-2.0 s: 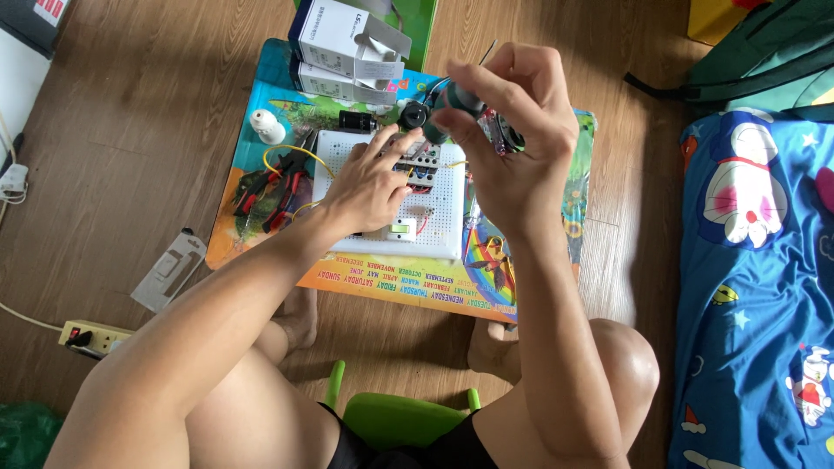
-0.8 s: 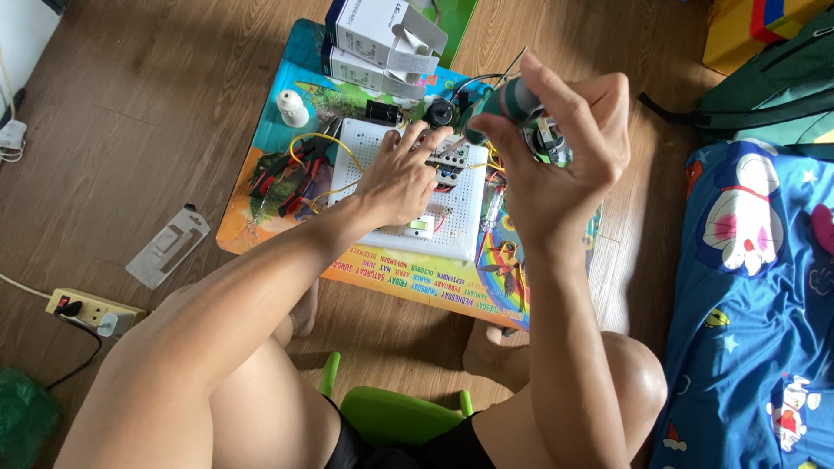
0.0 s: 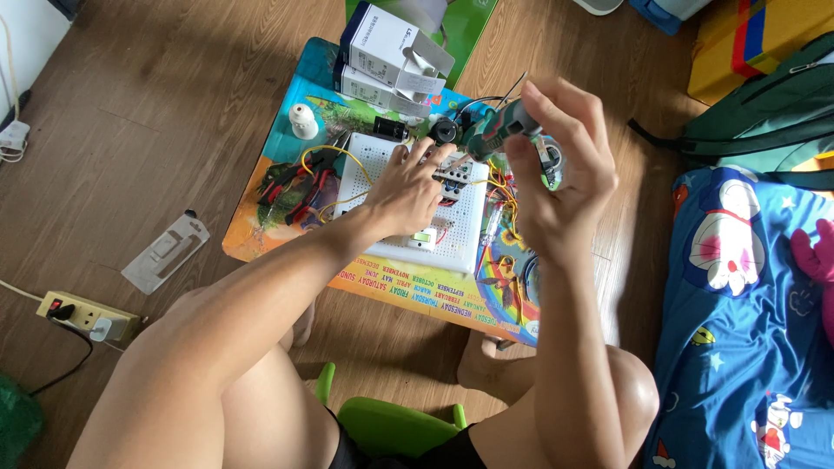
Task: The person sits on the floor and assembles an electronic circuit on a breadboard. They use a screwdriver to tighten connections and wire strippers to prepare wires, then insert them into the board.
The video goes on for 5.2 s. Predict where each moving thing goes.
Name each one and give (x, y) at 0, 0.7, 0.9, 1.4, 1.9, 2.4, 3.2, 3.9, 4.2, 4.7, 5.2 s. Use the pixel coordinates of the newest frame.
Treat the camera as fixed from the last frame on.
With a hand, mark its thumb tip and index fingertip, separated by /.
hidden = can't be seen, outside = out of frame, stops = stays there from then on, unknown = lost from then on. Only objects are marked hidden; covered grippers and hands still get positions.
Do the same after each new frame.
right hand: (515, 132)/(523, 92) (530, 134)/(539, 101) (520, 140)/(545, 103) (529, 142)/(543, 137) (495, 107)/(538, 58) (528, 118)/(550, 74) (500, 98)/(547, 54) (510, 105)/(536, 60) (501, 117)/(530, 73) (509, 111)/(529, 66) (507, 126)/(512, 79)

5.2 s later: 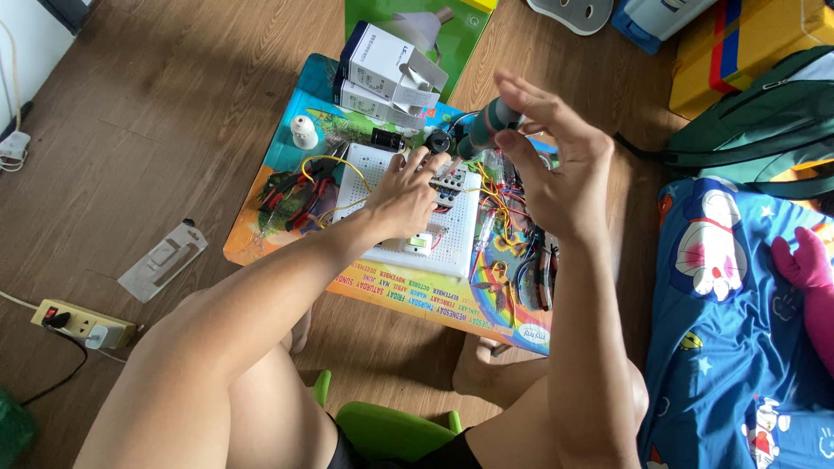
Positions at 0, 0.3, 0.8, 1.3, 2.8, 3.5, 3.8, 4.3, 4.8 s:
right hand: (497, 133)/(500, 90) (487, 107)/(531, 84) (494, 134)/(495, 98) (508, 129)/(495, 82) (465, 122)/(497, 81) (447, 118)/(504, 70) (475, 130)/(477, 72) (465, 105)/(505, 73) (497, 122)/(502, 77)

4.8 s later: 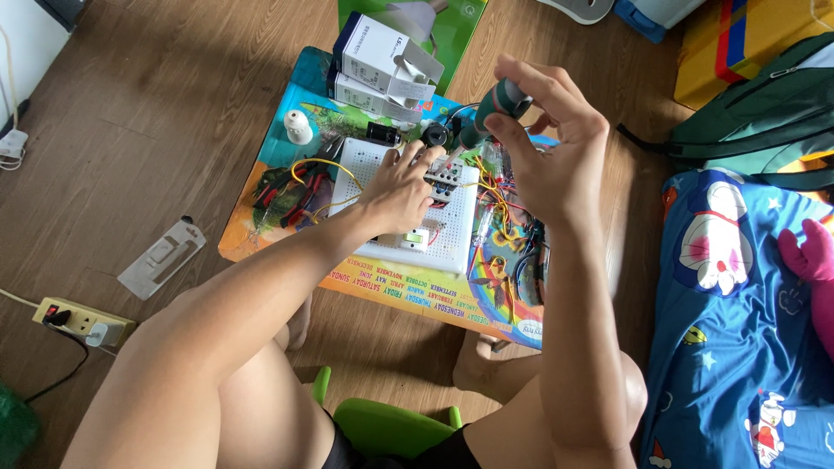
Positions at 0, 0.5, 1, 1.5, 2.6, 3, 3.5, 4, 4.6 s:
left hand: (420, 201)/(410, 211) (422, 200)/(409, 209) (422, 200)/(410, 210) (421, 201)/(410, 210) (431, 178)/(443, 154) (431, 178)/(439, 154) (448, 186)/(446, 151) (449, 185)/(440, 167) (451, 185)/(439, 163)
right hand: (490, 114)/(495, 66) (453, 110)/(489, 58) (466, 111)/(489, 56) (473, 114)/(485, 79) (477, 117)/(476, 74) (479, 109)/(490, 70) (483, 118)/(490, 73) (470, 115)/(491, 83) (479, 127)/(495, 99)

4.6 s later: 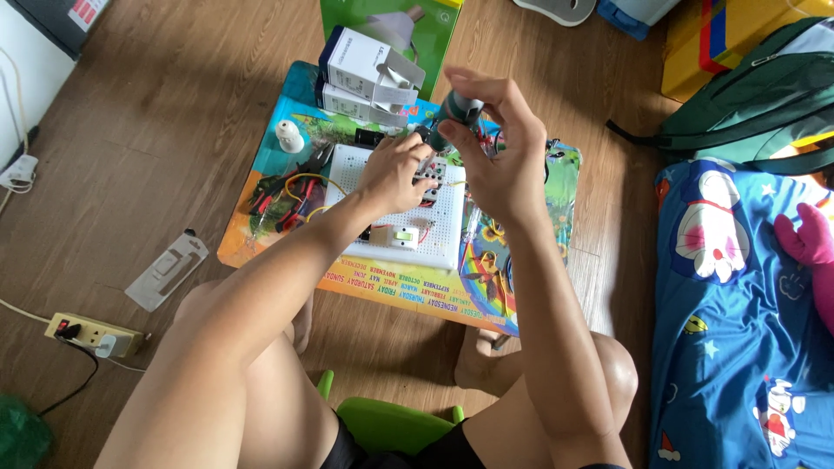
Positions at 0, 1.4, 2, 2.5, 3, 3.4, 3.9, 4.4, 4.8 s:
green-handled screwdriver: (440, 133) (433, 131) (432, 135) (428, 131) (443, 126) (508, 135) (517, 204) (488, 206) (467, 255)
long yellow wire: (327, 180) (327, 180) (327, 180) (327, 180) (327, 180) (340, 196) (335, 200) (297, 198) (285, 213)
left hand: (437, 183)/(424, 163) (432, 183)/(420, 166) (435, 181)/(418, 173) (433, 184)/(422, 164) (434, 202)/(430, 134) (306, 176)/(299, 168) (288, 194)/(305, 184) (306, 203)/(309, 178) (353, 205)/(341, 152)
right hand: (443, 119)/(454, 92) (439, 107)/(450, 77) (422, 127)/(435, 90) (431, 110)/(446, 81) (454, 98)/(496, 46) (538, 95)/(597, 33) (520, 179)/(546, 151) (485, 191)/(513, 170) (339, 238)/(312, 200)

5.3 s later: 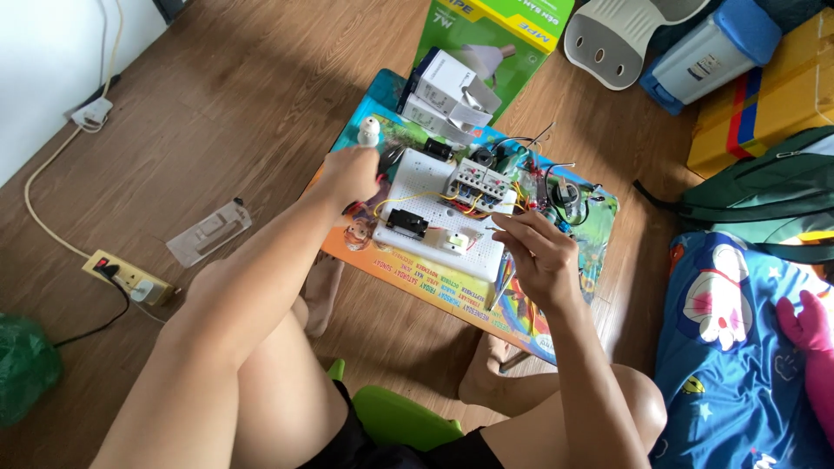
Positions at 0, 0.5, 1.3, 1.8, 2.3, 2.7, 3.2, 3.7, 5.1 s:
red and black pliers: (379, 169) (374, 171) (478, 270) (490, 283) (484, 281) (485, 278) (486, 264) (491, 267) (477, 254)
long yellow wire: (480, 207) (555, 183) (621, 229) (609, 204) (604, 204) (610, 208) (633, 216) (628, 210) (621, 223)
left hand: (372, 184)/(369, 177) (366, 196)/(355, 182) (450, 278)/(436, 301) (461, 282)/(425, 311) (453, 283)/(420, 311) (458, 279)/(425, 309) (467, 285)/(430, 307) (464, 276)/(426, 301) (460, 280)/(440, 283)
right hand: (496, 230)/(492, 218) (534, 225)/(530, 219) (544, 238)/(543, 226) (542, 244)/(544, 231) (542, 244)/(541, 232) (538, 245)/(538, 232) (537, 229)/(533, 245) (546, 227)/(538, 235) (541, 230)/(535, 244)

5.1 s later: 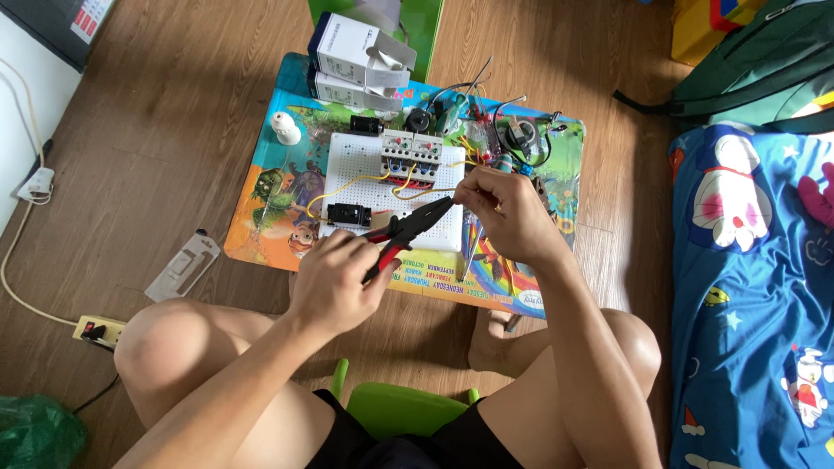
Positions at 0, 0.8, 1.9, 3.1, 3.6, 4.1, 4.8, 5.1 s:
red and black pliers: (396, 237) (402, 258) (403, 258) (402, 235) (406, 256) (409, 256) (393, 221) (302, 173)
left hand: (397, 265)/(377, 273) (389, 264)/(357, 300) (397, 267)/(360, 301) (402, 262)/(377, 272) (395, 260)/(363, 295) (399, 258)/(366, 295) (394, 247)/(377, 257) (314, 191)/(300, 221)
right hand: (461, 190)/(460, 208) (462, 194)/(454, 203) (470, 192)/(469, 209) (465, 192)/(464, 212) (468, 193)/(464, 206) (462, 199)/(460, 209) (471, 186)/(465, 199) (478, 183)/(465, 181)

